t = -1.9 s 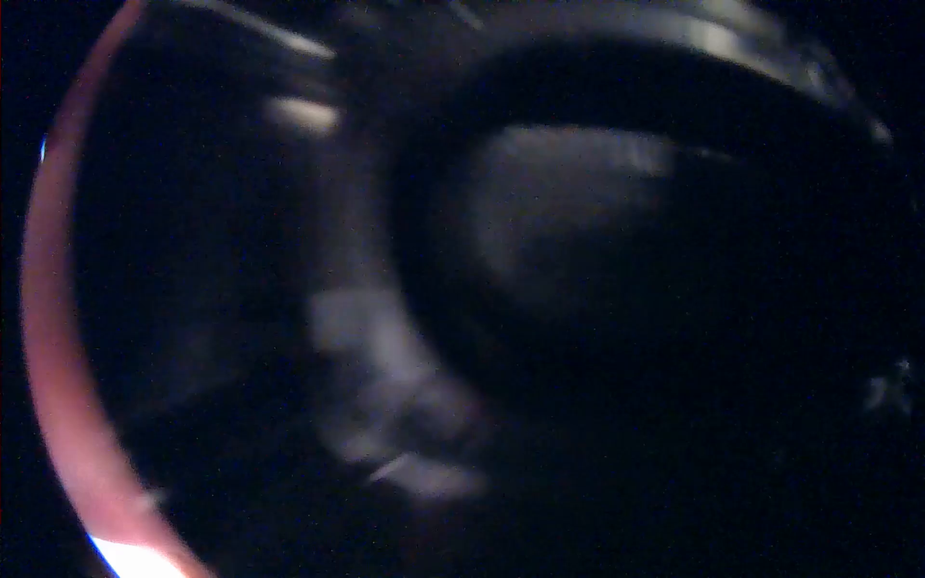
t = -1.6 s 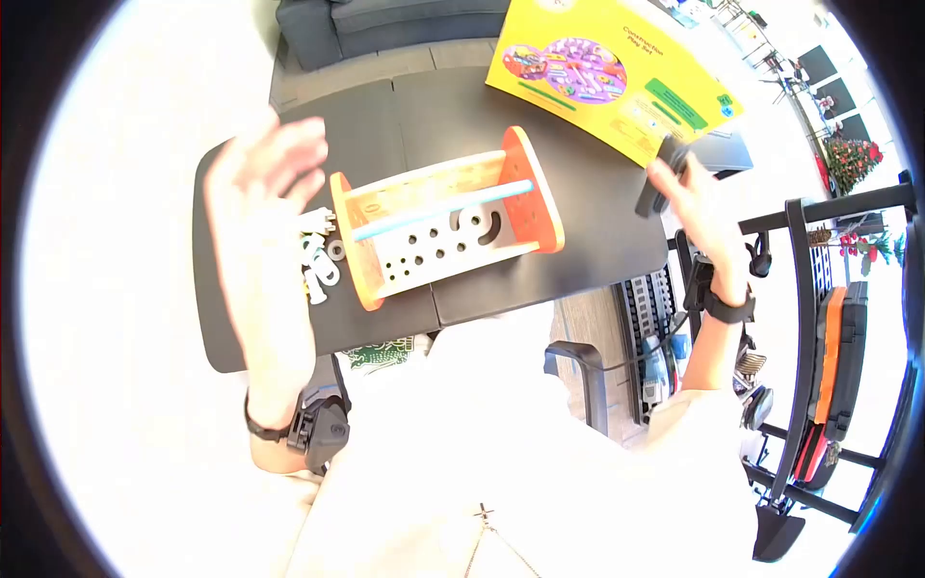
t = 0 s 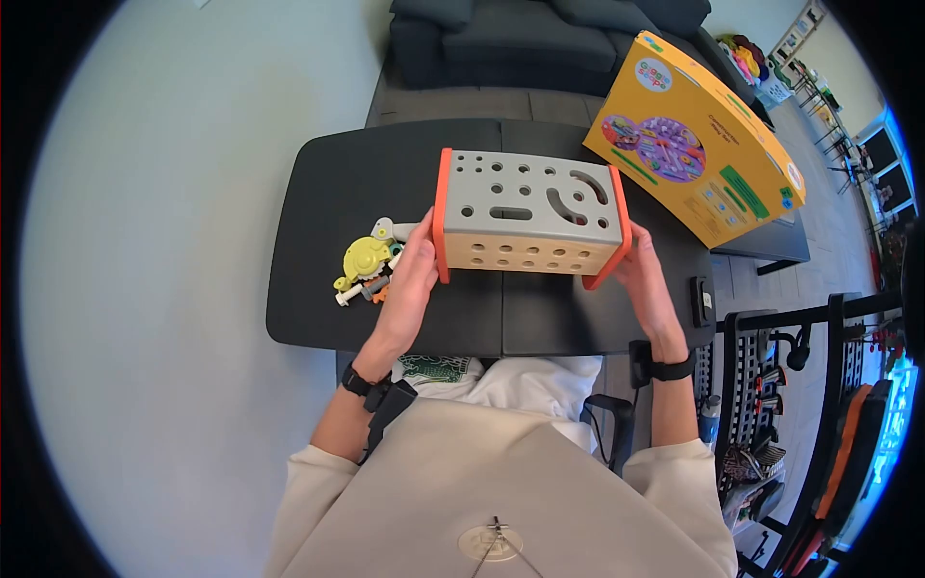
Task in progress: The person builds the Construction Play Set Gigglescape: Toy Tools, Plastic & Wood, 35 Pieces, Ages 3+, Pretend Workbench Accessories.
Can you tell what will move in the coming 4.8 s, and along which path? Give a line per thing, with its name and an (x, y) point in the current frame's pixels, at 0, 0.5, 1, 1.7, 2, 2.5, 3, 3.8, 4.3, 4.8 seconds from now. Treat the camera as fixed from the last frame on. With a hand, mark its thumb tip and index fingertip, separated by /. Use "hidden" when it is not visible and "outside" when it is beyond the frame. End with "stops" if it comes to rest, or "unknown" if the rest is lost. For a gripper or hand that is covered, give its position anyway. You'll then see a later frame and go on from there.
wooden toy toolbox with orange ends: (530, 217) (529, 249) stops
left hand: (421, 233)/(433, 208) (440, 288)/(439, 256) (369, 277)/(348, 245) (377, 263)/(353, 233) (377, 264)/(355, 234) (351, 293)/(351, 274) (366, 307)/(356, 285) (388, 310)/(384, 299) (377, 315)/(374, 303) (394, 281)/(389, 269)
right hand: (646, 228)/(616, 217) (610, 266)/(604, 257) (610, 266)/(602, 258) (613, 266)/(606, 257) (613, 267)/(606, 257) (633, 284)/(636, 262) (529, 338)/(521, 338) (487, 351)/(483, 351) stops

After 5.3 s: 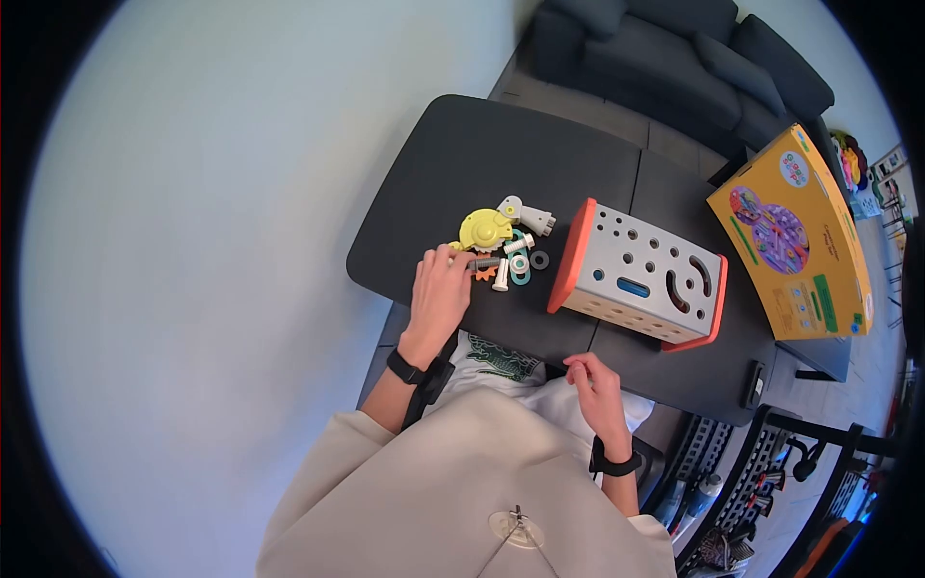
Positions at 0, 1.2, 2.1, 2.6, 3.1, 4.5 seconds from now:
gray toy bolt: (484, 263) (553, 326) (644, 342) (646, 335) (646, 331) (651, 327)
left hand: (470, 271)/(474, 255) (550, 348)/(543, 325) (567, 341)/(580, 320) (552, 324)/(543, 293) (558, 316)/(549, 283) (561, 304)/(563, 291)
right hand: (575, 361)/(569, 359) (552, 359)/(561, 334) (644, 359)/(648, 344) (652, 346)/(664, 331) (653, 339)/(691, 318) (657, 331)/(703, 300)

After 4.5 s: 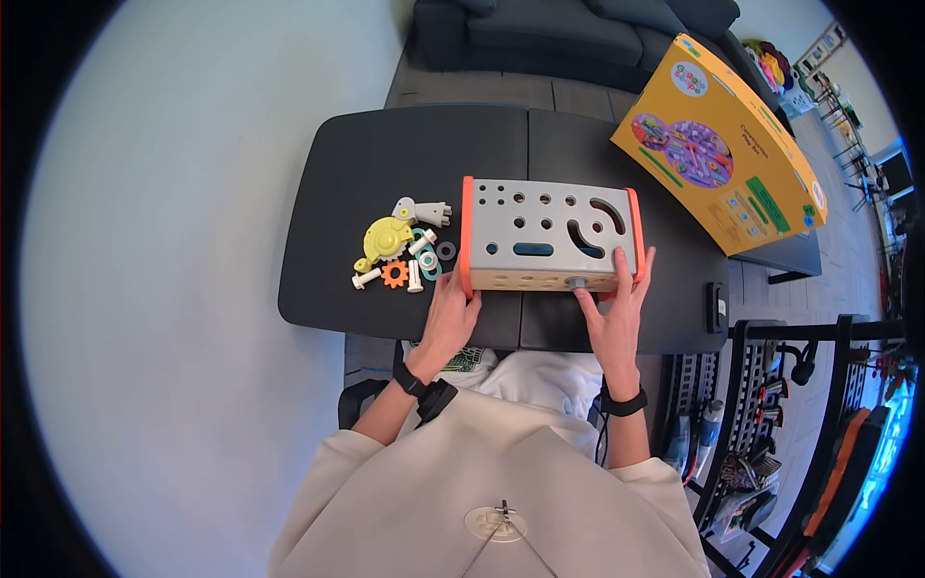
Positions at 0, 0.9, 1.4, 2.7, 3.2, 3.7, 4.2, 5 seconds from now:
wooden toy toolbox with orange ends: (552, 237) (555, 270) (539, 290) (535, 271) (531, 264) (532, 265) (528, 266) (524, 264)
gray toy bolt: (575, 283) (567, 304) (563, 314) (560, 299) (555, 291) stops
gray toy nut: (445, 250) hidden hidden (454, 247) (515, 272) (529, 280) (541, 286) (545, 287)
left hand: (477, 287)/(476, 274) (558, 226)/(587, 201) (580, 198)/(585, 184) (446, 256)/(449, 232) (508, 278)/(515, 255) (525, 292)/(532, 278) (537, 292)/(541, 266) (542, 295)/(522, 279)
right hand: (579, 286)/(617, 242) (617, 294)/(580, 296) (599, 303)/(569, 344) (575, 314)/(574, 307) (581, 303)/(564, 331) (584, 294)/(577, 280) (577, 294)/(571, 284) (574, 296)/(569, 284)

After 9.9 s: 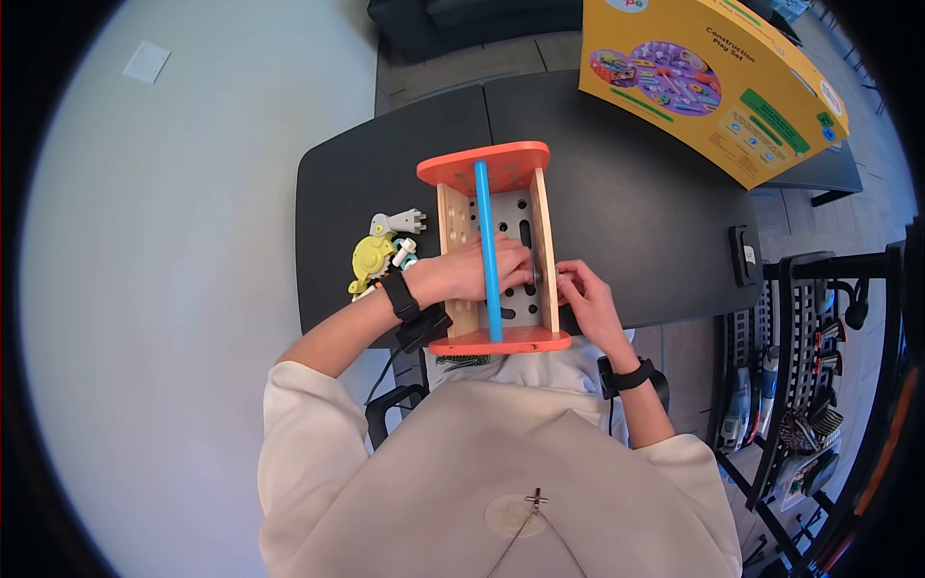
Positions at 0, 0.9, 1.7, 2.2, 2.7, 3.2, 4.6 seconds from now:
wooden toy toolbox with orange ends: (494, 250) (493, 251) (492, 250) (493, 251) (494, 250) (496, 252) (527, 215)
left hand: (527, 280)/(519, 262) (530, 276)/(523, 261) (534, 279)/(529, 263) (534, 278)/(529, 265) (530, 282)/(531, 265) (526, 282)/(528, 259) (487, 294)/(481, 252)
right hand: (559, 274)/(555, 268) (557, 271)/(553, 266) (556, 272)/(553, 267) (556, 272)/(553, 267) (556, 271)/(554, 267) (557, 271)/(554, 269) (555, 275)/(595, 200)

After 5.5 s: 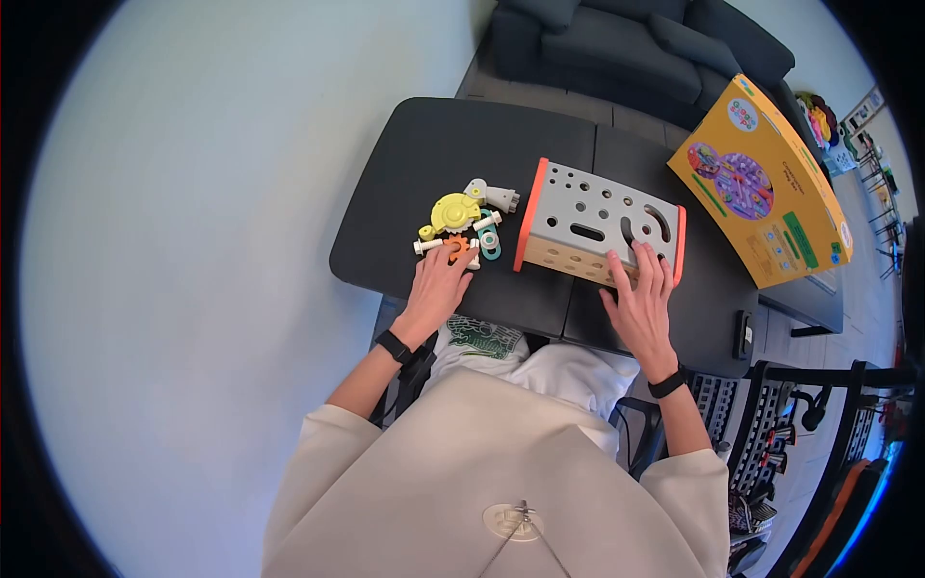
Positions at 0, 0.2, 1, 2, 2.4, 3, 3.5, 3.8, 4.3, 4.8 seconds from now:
orange toy gear: (457, 249) (456, 259) (475, 275) (580, 285) (573, 280) (576, 270) (575, 265) stops
white toy bolt: (474, 254) (474, 264) (493, 289) (572, 275) (574, 272) stops
left hand: (466, 273)/(474, 246) (465, 280)/(475, 256) (475, 293)/(467, 260) (556, 292)/(575, 270) (565, 289)/(579, 234) (570, 280)/(570, 231) (571, 269)/(568, 231) (573, 266)/(569, 229) (521, 236)/(505, 204) (503, 264)/(513, 231)
right hand: (616, 286)/(609, 251) (580, 307)/(579, 283) (496, 304)/(491, 288) (561, 295)/(565, 283) (564, 292)/(570, 278) (576, 282)/(569, 272) (576, 276)/(563, 274) (579, 273)/(564, 281) (654, 290)/(679, 268) (645, 280)/(673, 248)

